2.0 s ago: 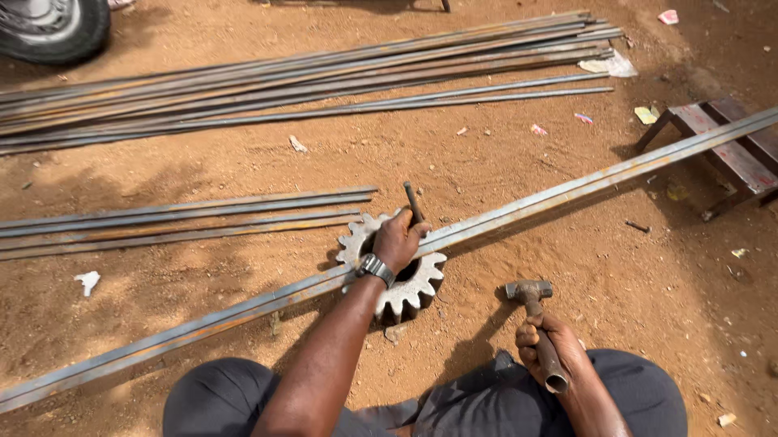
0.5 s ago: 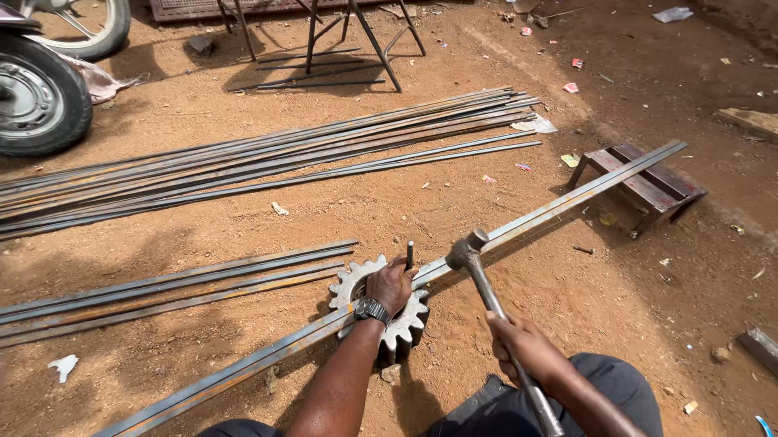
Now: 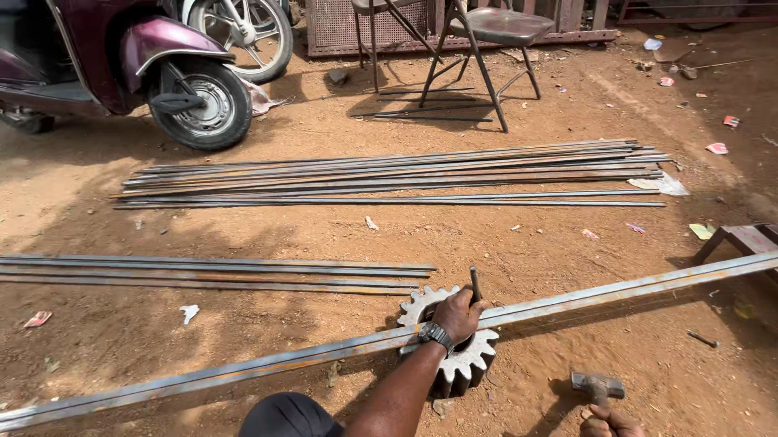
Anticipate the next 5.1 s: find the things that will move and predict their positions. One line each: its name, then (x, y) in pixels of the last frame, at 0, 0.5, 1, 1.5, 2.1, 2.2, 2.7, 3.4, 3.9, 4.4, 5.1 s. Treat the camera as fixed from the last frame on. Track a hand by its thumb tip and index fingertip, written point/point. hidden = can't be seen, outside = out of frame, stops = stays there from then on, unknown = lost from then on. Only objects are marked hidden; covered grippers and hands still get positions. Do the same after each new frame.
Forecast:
metal-handled hammer: (599, 398) (558, 410) (519, 409) (519, 409) (526, 387) (532, 383) (555, 396) (572, 328) (537, 340) (605, 409) (586, 387)
slim steel punch: (475, 286) (446, 281) (458, 282) (455, 277) (459, 278) (460, 278) (463, 280) (479, 297) (478, 297) (501, 270) (572, 266)
pair of long steel bars: (353, 347) (353, 347) (353, 347) (353, 347) (353, 347) (353, 347) (353, 347) (353, 347) (353, 347) (353, 347) (402, 331)
left hand: (473, 300)/(464, 297) (460, 298)/(451, 296) (463, 297)/(455, 296) (467, 295)/(458, 296) (471, 297)/(464, 295) (473, 297)/(465, 296) (475, 299)/(466, 297) (481, 309)/(478, 298) (474, 298)/(484, 287) (498, 294)/(491, 282) (563, 299)/(555, 277)
right hand: (574, 387)/(579, 392) (582, 393)/(607, 397) (722, 356)/(720, 309) (472, 419)/(487, 395) (479, 402)/(491, 400) (496, 388)/(504, 387) (557, 387)/(547, 391) (575, 374)/(565, 371) (539, 352)/(546, 368) (582, 394)/(586, 402) (579, 397)/(576, 395)

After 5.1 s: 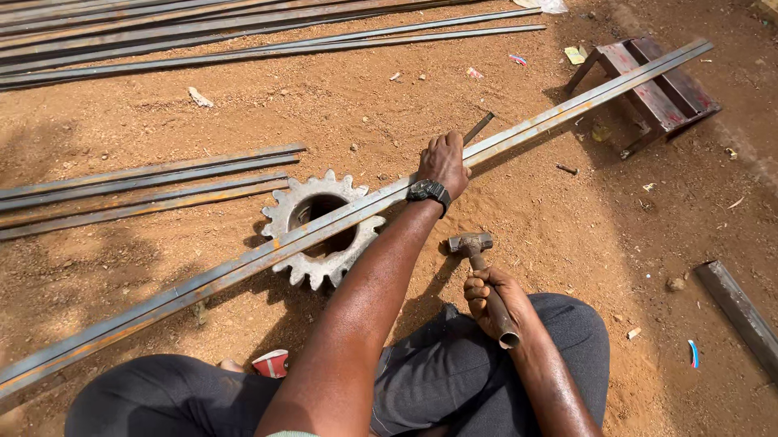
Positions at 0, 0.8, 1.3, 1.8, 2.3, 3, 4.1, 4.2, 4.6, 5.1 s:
metal-handled hammer: (484, 277) (490, 285) (488, 283) (485, 282) (488, 279) (486, 280) (346, 251) (368, 202) (307, 232) (386, 305)
slim steel punch: (474, 131) (226, 226) (214, 231) (168, 185) (217, 199) (222, 200) (252, 208) (258, 205) (256, 210) (240, 204)
pair of long steel bars: (286, 246) (208, 274) (203, 277) (197, 272) stops
left hand: (465, 171)/(457, 148) (251, 274)/(222, 250) (236, 279)/(207, 255) (220, 208)/(202, 197) (242, 210)/(240, 206) (251, 216)/(245, 211) (263, 224)/(256, 213) (267, 225)/(262, 217) (255, 224)/(256, 210) (266, 225)/(261, 220)
right hand: (479, 273)/(477, 270) (480, 278)/(477, 272) (480, 278)/(474, 273) (478, 277)/(468, 269) (481, 276)/(467, 262) (479, 275)/(468, 264) (336, 302)/(343, 314) (316, 319)/(328, 309) (300, 252)/(330, 267) (375, 318)/(387, 338)

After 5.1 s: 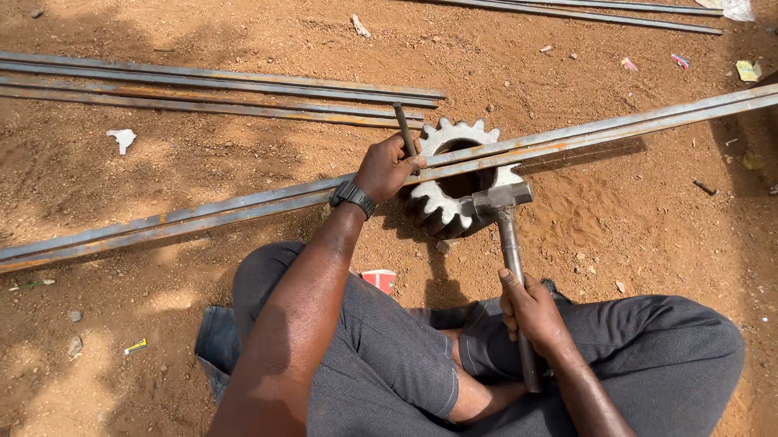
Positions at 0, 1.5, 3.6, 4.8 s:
metal-handled hammer: (512, 267) (715, 297) hidden (525, 265)
slim steel punch: (406, 135) (425, 160) (211, 141) (336, 149)
pair of long steel bars: (328, 191) (328, 191) (225, 178) (283, 183)
left hand: (424, 161)/(418, 155) (418, 173)/(422, 152) (210, 169)/(210, 165) (316, 191)/(313, 161)
right hand: (504, 274)/(507, 297) (680, 303)/(652, 255) (465, 149)/(460, 114) (531, 162)/(525, 141)

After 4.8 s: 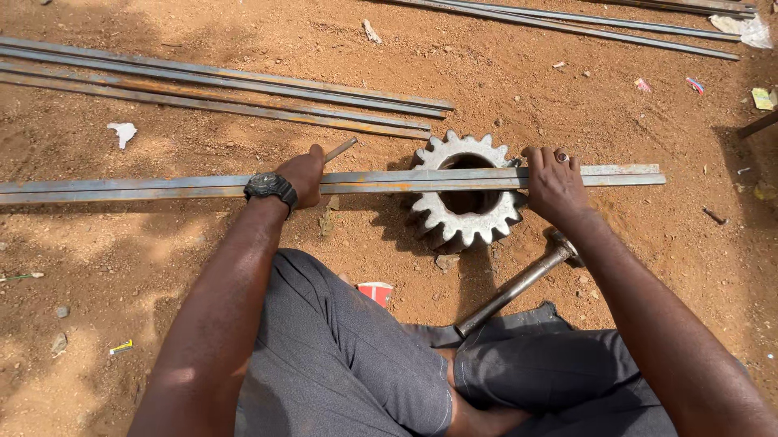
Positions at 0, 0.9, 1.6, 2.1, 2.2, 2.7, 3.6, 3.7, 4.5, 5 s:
metal-handled hammer: (520, 282) (520, 282) (520, 282) (520, 282) (520, 282) (520, 282) (555, 268) (578, 267) (525, 284) (527, 284)
slim steel punch: (336, 152) (338, 151) (342, 159) (340, 157) (341, 153) (335, 149) (391, 131) (390, 129) (393, 137) (392, 136)
left hand: (313, 193)/(312, 163) (323, 204)/(318, 165) (313, 191)/(320, 172) (314, 194)/(318, 172) (313, 193)/(318, 171) (310, 189)/(314, 164) (416, 136)/(410, 135) (411, 146)/(406, 142) (415, 152)/(409, 147) (413, 153)/(408, 147)
right hand: (534, 174)/(529, 152) (521, 181)/(516, 135) (524, 185)/(525, 137) (519, 188)/(504, 144) (521, 189)/(501, 143) (537, 199)/(494, 139) (538, 266)/(542, 264) (566, 259)/(561, 258) (511, 298)/(510, 286) (514, 296)/(510, 290)

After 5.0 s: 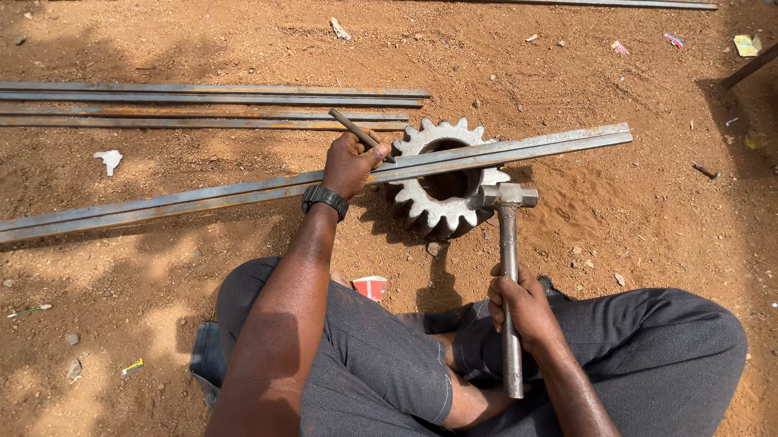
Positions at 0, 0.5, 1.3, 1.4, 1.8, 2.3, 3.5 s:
metal-handled hammer: (508, 267) (509, 266) (501, 229) (523, 188) (448, 173) (496, 263) (667, 139)
slim steel punch: (361, 135) (361, 134) (393, 138) (394, 140) (394, 133) (374, 134) (395, 154)
left hand: (384, 150)/(379, 144) (384, 148)/(379, 144) (394, 153)/(393, 142) (389, 154)/(394, 138) (390, 149)/(392, 142) (393, 156)/(387, 148) (398, 169)/(395, 160)
right hand: (497, 280)/(494, 274) (498, 280)/(494, 274) (497, 259)/(520, 218) (519, 236)/(566, 176) (449, 207)/(456, 140) (483, 280)/(508, 238) (547, 218)/(654, 125)

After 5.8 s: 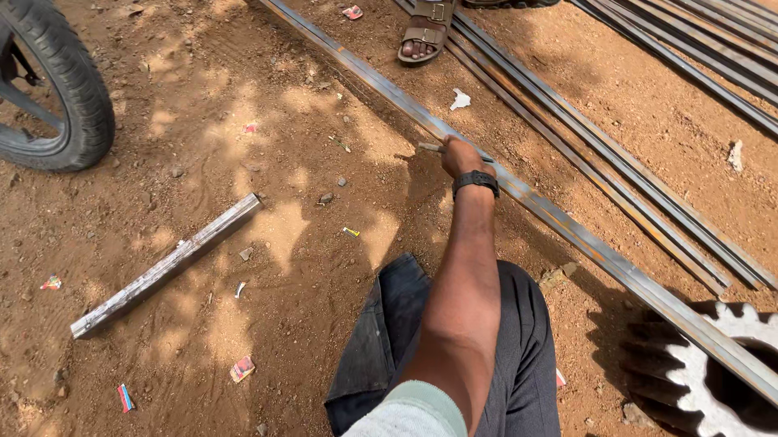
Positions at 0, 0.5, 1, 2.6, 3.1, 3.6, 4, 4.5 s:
slim steel punch: (450, 151) (438, 150) (441, 149) (470, 161) (445, 158) (443, 156) (451, 157) (447, 137)
pair of long steel bars: (468, 151) (566, 213) (592, 228) (464, 144) (514, 174) (528, 182) (542, 183) (527, 190)
left hand: (449, 139)/(458, 143) (444, 170)/(434, 164) (453, 141)/(460, 139) (457, 147)/(467, 149) (454, 144)/(462, 144) (445, 143)/(447, 151) (451, 143)/(460, 146) (455, 121)/(451, 130)

